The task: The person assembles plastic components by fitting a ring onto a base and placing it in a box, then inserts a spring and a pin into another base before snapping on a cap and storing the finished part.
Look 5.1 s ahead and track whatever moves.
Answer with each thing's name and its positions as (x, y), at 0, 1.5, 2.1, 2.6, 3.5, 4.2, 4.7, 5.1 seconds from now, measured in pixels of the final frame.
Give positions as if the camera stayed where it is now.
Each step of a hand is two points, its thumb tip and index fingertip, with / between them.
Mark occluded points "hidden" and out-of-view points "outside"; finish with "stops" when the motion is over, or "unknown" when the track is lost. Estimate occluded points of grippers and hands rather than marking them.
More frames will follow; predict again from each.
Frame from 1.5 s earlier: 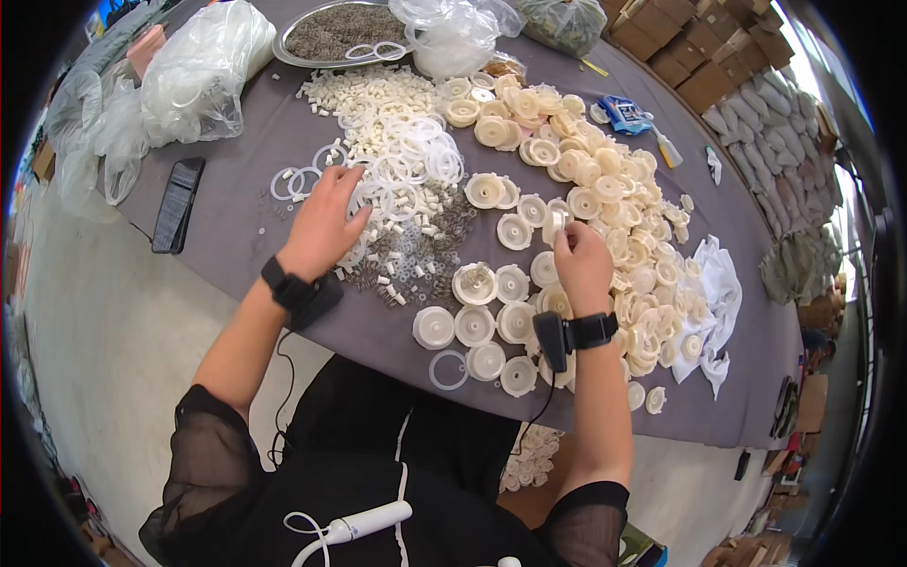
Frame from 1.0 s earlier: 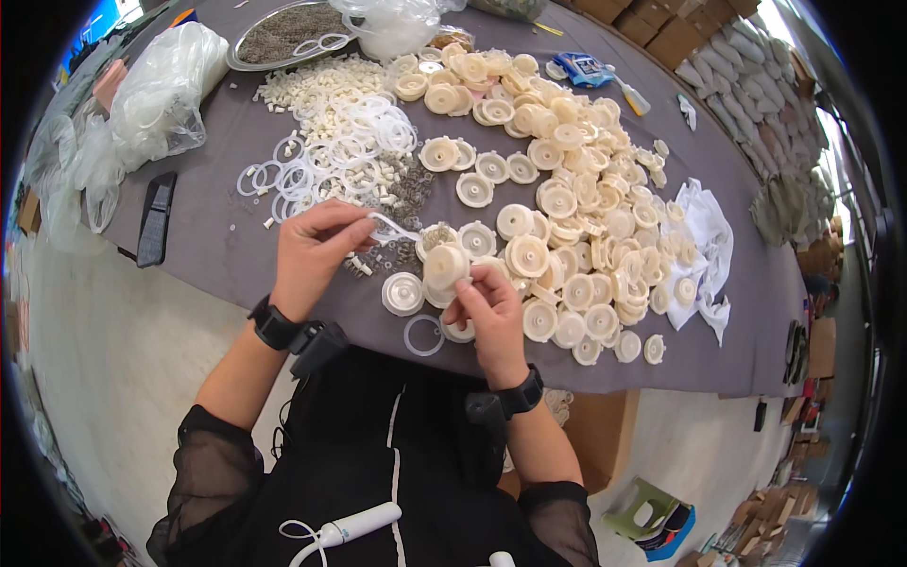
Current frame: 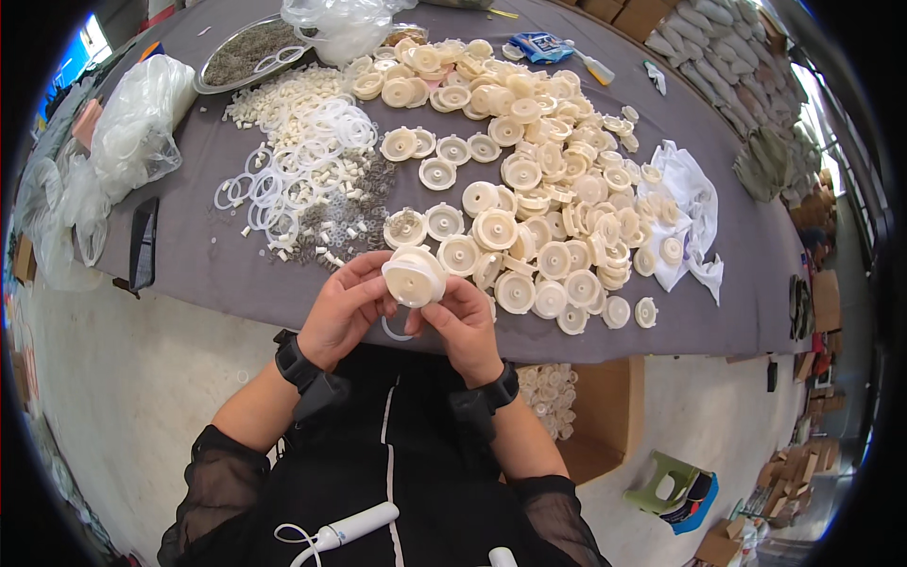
cream plastic base: (414, 276) (375, 166) stops
translucent white ring: (414, 266) (374, 164) hidden hidden hidden hidden hidden hidden
cream plastic base: (458, 255) (476, 199) (463, 181) (398, 267) (412, 287) (438, 170) (451, 180) (451, 180)
translucent white ring: hidden hidden hidden (349, 222) (395, 267) (389, 271) (398, 273) (405, 276)
left hand: (382, 278)/(393, 264) (358, 164)/(374, 162) (280, 187)/(281, 174) (338, 216)/(340, 204) (370, 275)/(376, 255) (368, 277)/(375, 264) (375, 283)/(382, 270) (382, 286)/(388, 272)
right hand: (430, 304)/(425, 286) (474, 199)/(489, 196) (467, 203)/(466, 160) (413, 287)/(420, 243) (438, 290)/(435, 259) (530, 251)/(540, 238) (525, 251)/(531, 244) (539, 234)/(541, 231)

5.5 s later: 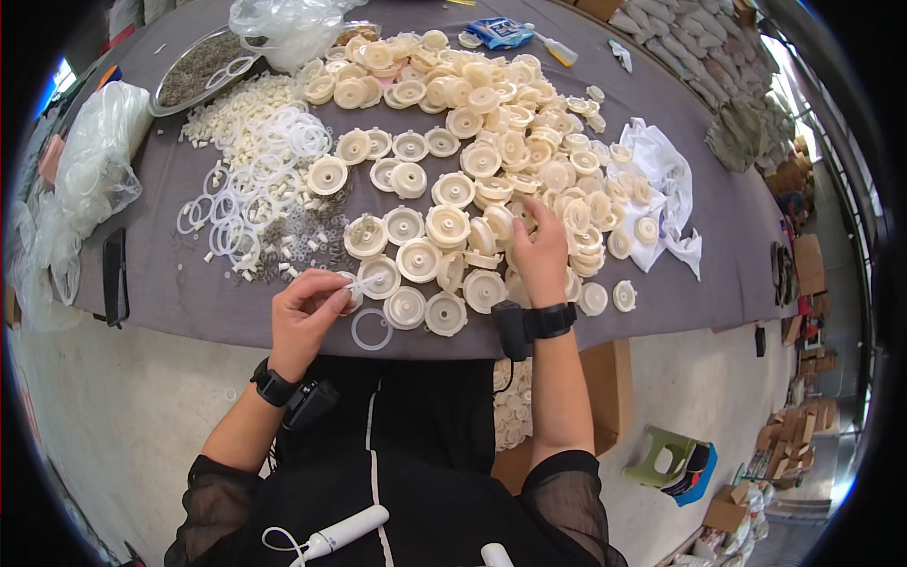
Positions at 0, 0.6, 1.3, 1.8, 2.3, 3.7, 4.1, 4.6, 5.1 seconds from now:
translucent white ring: (364, 283) (350, 252) stops
cream plastic base: hidden (502, 223) (508, 220) (408, 332) (391, 360) (264, 317) (240, 306) (288, 294) hidden
small white plastic pin: hidden hidden hidden hidden hidden hidden hidden (356, 274) (359, 297)
left hand: (344, 295)/(348, 283) (341, 277)/(334, 234) (345, 301)/(350, 274) (388, 330)/(395, 328) (367, 345)/(376, 339) (249, 315)/(250, 303) (231, 287)/(239, 284) (297, 265)/(292, 266) (292, 260)/(292, 259)
right hand: (518, 216)/(522, 208) (494, 231)/(501, 221) (498, 221)/(503, 220) (425, 313)/(423, 316) (414, 332)/(402, 340) (306, 278)/(297, 268) (308, 269)/(298, 261) (357, 277)/(354, 268) (367, 298)/(357, 290)

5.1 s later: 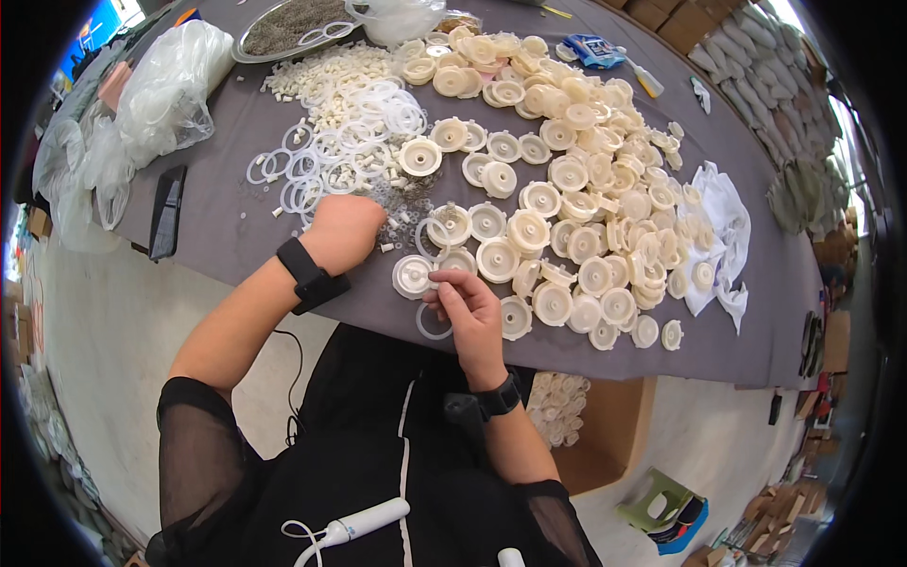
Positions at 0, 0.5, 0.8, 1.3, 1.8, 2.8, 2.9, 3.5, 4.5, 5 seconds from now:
cream plastic base: hidden hidden hidden hidden hidden (405, 293) (405, 294) (409, 330) (428, 295) (438, 303)
small white plastic pin: (434, 283) (444, 290) (444, 292) (446, 289) (448, 289) (442, 291) (442, 292) (454, 299) (432, 325) (439, 314)
small metal spring: hidden hidden hidden hidden hidden (431, 286) (430, 285) (443, 303) (430, 321) (438, 310)
left hand: (367, 233)/(367, 231) (376, 241)/(381, 238) (376, 219)/(381, 219) (388, 226)/(394, 220) (389, 218)/(393, 214) (421, 292)/(429, 278) (420, 294)/(429, 280) (428, 301)/(436, 275) (421, 288)/(423, 262) (428, 318)/(434, 287)
right hand: (442, 287)/(433, 277) (453, 294)/(449, 282) (454, 296)/(450, 286) (454, 296)/(451, 285) (455, 294)/(452, 284) (455, 295)/(453, 284) (455, 297)/(452, 287) (468, 303)/(463, 296) (438, 333)/(438, 322) (441, 325)/(446, 312)

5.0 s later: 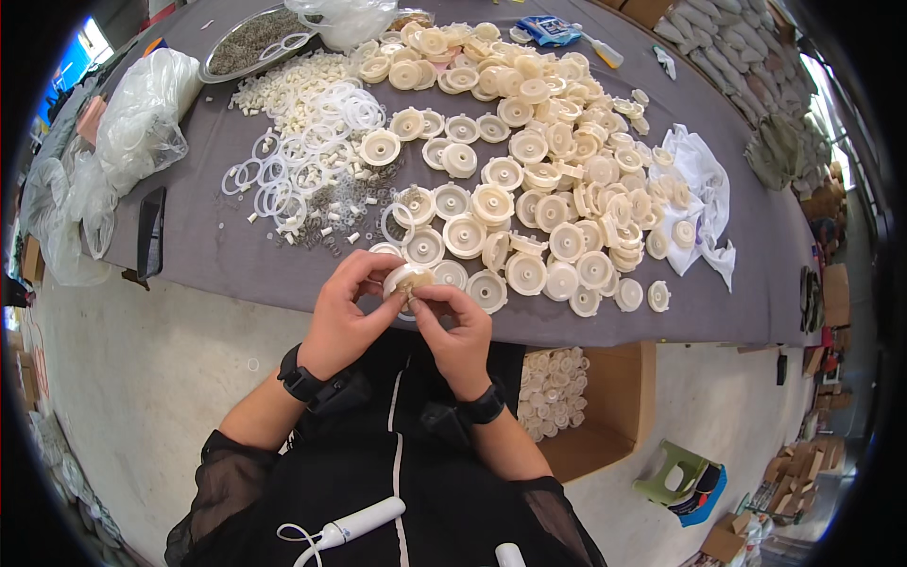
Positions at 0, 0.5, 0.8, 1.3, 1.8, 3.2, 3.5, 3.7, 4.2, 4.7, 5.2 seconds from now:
cream plastic base: (407, 282) (407, 291) (410, 300) (414, 309) (432, 312) (420, 327) (418, 328) (416, 330) (405, 328) (409, 340) (410, 344)
tiny translucent cap: hidden hidden hidden hidden hidden hidden hidden hidden (406, 304) (409, 321) (410, 325)
left hand: (398, 298)/(400, 266) (396, 306)/(398, 274) (400, 314)/(402, 281) (402, 329)/(408, 291) (330, 234)/(329, 229) (337, 221)/(341, 217) (337, 221)/(343, 217) (338, 222)/(343, 216) (395, 304)/(395, 298) (396, 320)/(405, 313) (397, 323)/(407, 316)
right hand: (413, 304)/(417, 291) (418, 307)/(434, 275) (411, 318)/(417, 281) (412, 318)/(417, 294) (436, 311)/(436, 290) (420, 333)/(428, 312) (418, 335)/(425, 312) (417, 336)/(423, 315) (415, 330)/(419, 313) (421, 340)/(423, 323) (419, 348)/(421, 327)

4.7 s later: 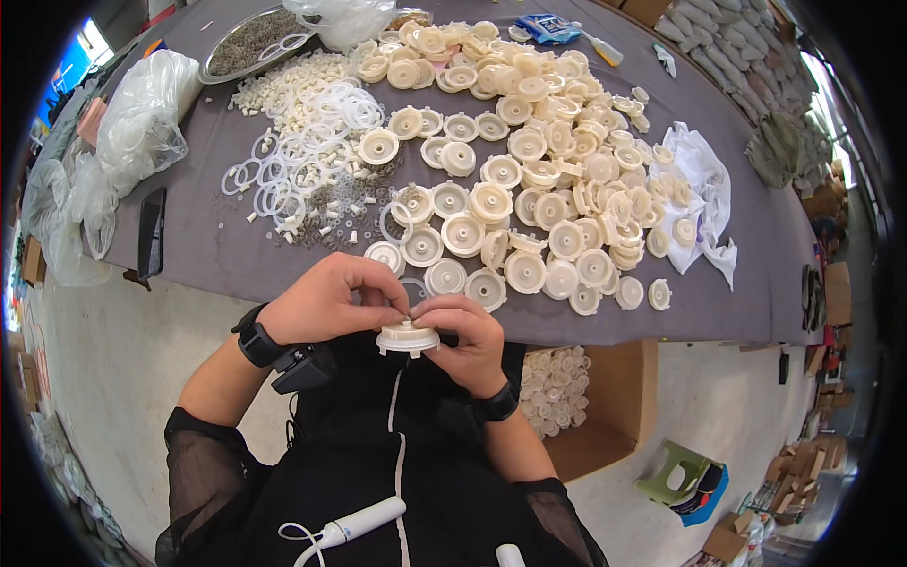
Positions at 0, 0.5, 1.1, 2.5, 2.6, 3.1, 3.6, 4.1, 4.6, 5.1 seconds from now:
cream plastic base: (407, 339) (408, 342) (412, 340) (524, 323) (561, 315) (561, 313) (561, 313) (561, 313) (566, 320) (570, 321)
white assembled plastic lid: (384, 261) (384, 261) (384, 261) (386, 262) (385, 261) (370, 267) (413, 304) (583, 311) (573, 326) (572, 321)
left hand: (394, 318)/(404, 311) (396, 322)/(405, 314) (395, 361)/(408, 322) (396, 302)/(395, 281) (388, 283)/(388, 246) (381, 284)/(376, 256) (393, 319)/(399, 304) (400, 318)/(415, 299) (433, 303)/(440, 288) (439, 301)/(457, 263)
right hand: (419, 338)/(421, 321) (417, 346)/(420, 325) (425, 343)/(427, 326) (528, 311)/(536, 309) (574, 311)/(580, 306) (467, 309)/(477, 284) (429, 312)/(423, 289) (560, 327)/(582, 321) (549, 338)/(569, 332) (555, 320)/(580, 308)

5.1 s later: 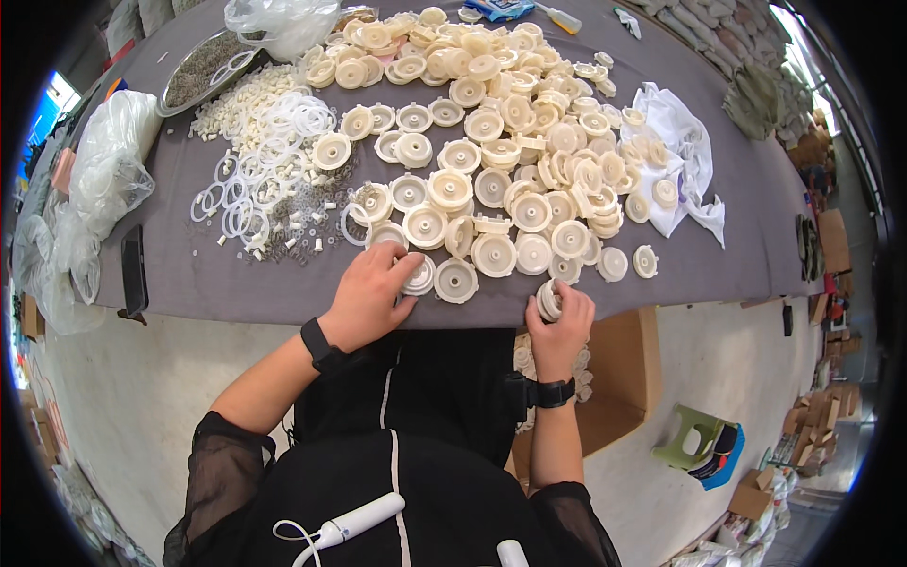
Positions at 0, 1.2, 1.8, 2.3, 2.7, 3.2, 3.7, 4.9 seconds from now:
translucent white ring: (356, 224) (356, 224) (364, 226) (411, 280) (408, 289) (383, 302) (407, 321) (521, 322)
cream plastic base: (415, 274) (413, 287) (403, 289) (413, 283) (409, 293) (379, 303) (405, 324) (521, 323)
left hand: (411, 298)/(422, 257) (323, 244)/(325, 227) (348, 243)/(351, 230) (379, 313)/(405, 300) (391, 308)/(391, 282) (372, 332)/(375, 292) (384, 285)/(411, 298) (411, 256)/(410, 252)
right hand: (535, 301)/(560, 286) (420, 295)/(424, 274) (424, 287)/(418, 283) (438, 288)/(425, 274) (422, 312)/(425, 282) (409, 323)/(405, 301) (435, 316)/(424, 312) (538, 318)/(535, 311)

